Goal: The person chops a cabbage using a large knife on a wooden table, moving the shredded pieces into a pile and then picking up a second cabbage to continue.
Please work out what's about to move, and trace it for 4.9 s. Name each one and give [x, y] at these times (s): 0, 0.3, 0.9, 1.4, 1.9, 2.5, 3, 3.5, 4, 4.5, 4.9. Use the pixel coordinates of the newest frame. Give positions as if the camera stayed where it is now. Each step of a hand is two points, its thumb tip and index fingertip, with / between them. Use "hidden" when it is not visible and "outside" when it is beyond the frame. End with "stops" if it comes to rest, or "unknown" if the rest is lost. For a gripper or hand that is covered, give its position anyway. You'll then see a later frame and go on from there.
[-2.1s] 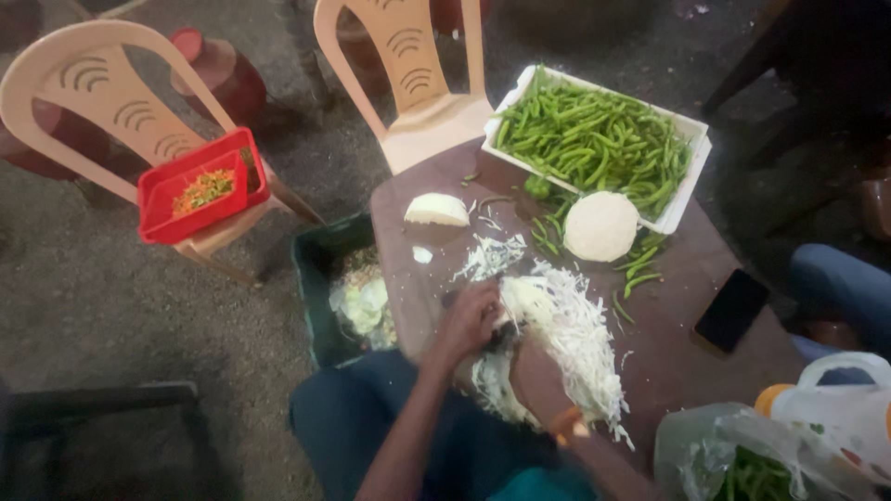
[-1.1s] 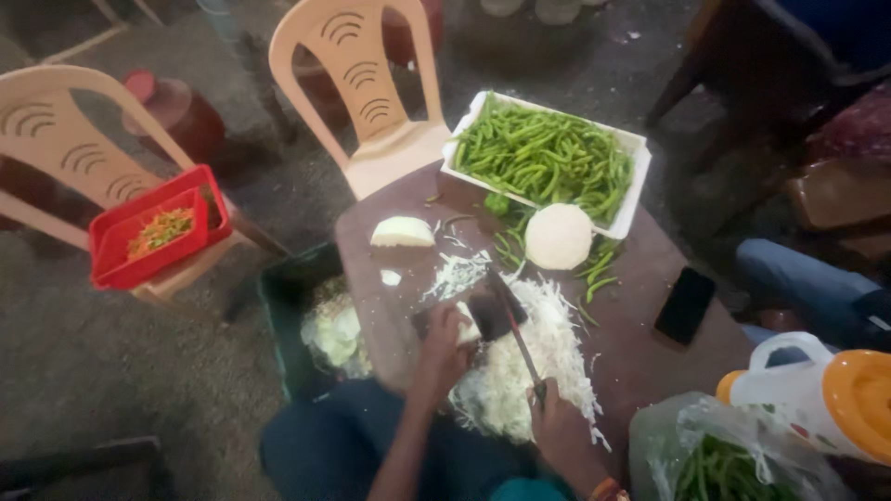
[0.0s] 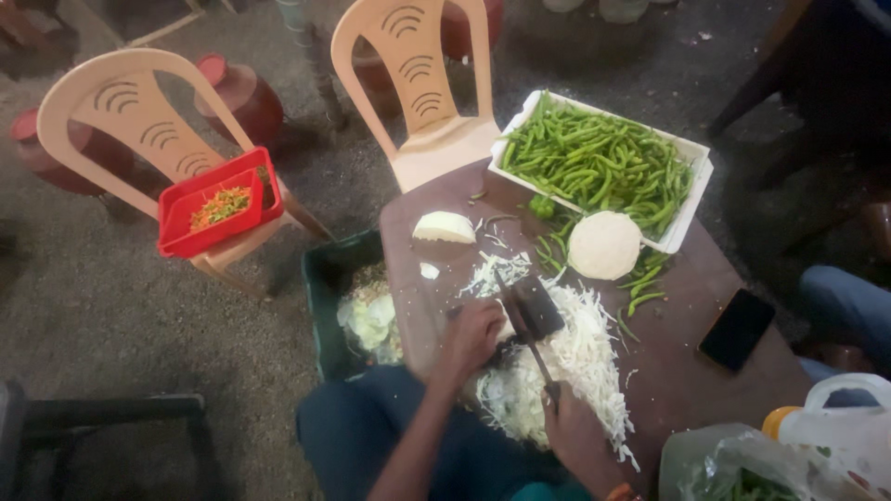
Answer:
large knife: [528, 338] [518, 326] [510, 324] [509, 308] [509, 322] [502, 320] [506, 315] [505, 319] [509, 321] [507, 325] [496, 308]
right hand: [545, 397]/[554, 393] [535, 387]/[548, 383] [522, 369]/[533, 350] [520, 358]/[527, 349] [529, 379]/[542, 376] [517, 366]/[528, 347] [524, 373]/[537, 370] [519, 369]/[528, 368] [530, 376]/[541, 373] [517, 373]/[527, 368] [514, 364]/[524, 355]

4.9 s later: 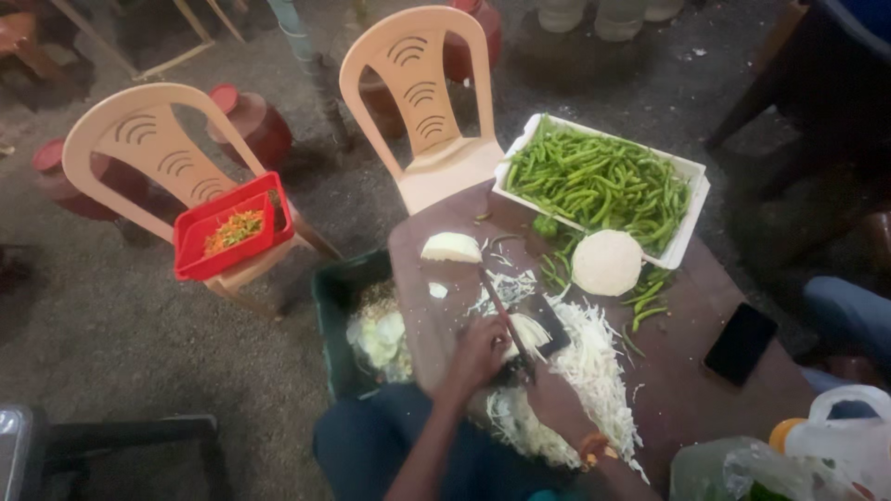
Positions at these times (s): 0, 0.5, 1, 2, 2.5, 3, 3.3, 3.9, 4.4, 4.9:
large knife: [507, 323] [514, 331] [517, 336] [506, 331] [509, 332] [511, 336] [538, 344] [556, 352] [557, 350] [557, 361]
small cabbage chunk: [505, 342] [508, 339] [509, 338] [506, 337] [505, 337] [509, 344] [511, 341] [506, 333] [528, 333] [535, 324]
left hand: [505, 343]/[503, 343] [508, 341]/[505, 341] [508, 339]/[504, 339] [507, 339]/[505, 338] [504, 337]/[503, 336] [509, 343]/[506, 344] [523, 352]/[511, 343] [524, 348]/[498, 327] [521, 354]/[526, 328] [525, 340]/[528, 343]
right hand: [526, 378]/[535, 369] [529, 394]/[542, 389] [525, 385]/[535, 368] [521, 383]/[533, 367] [522, 378]/[528, 360] [526, 380]/[536, 352] [545, 394]/[560, 384] [564, 411]/[575, 410] [565, 406]/[576, 405] [565, 399]/[576, 393]

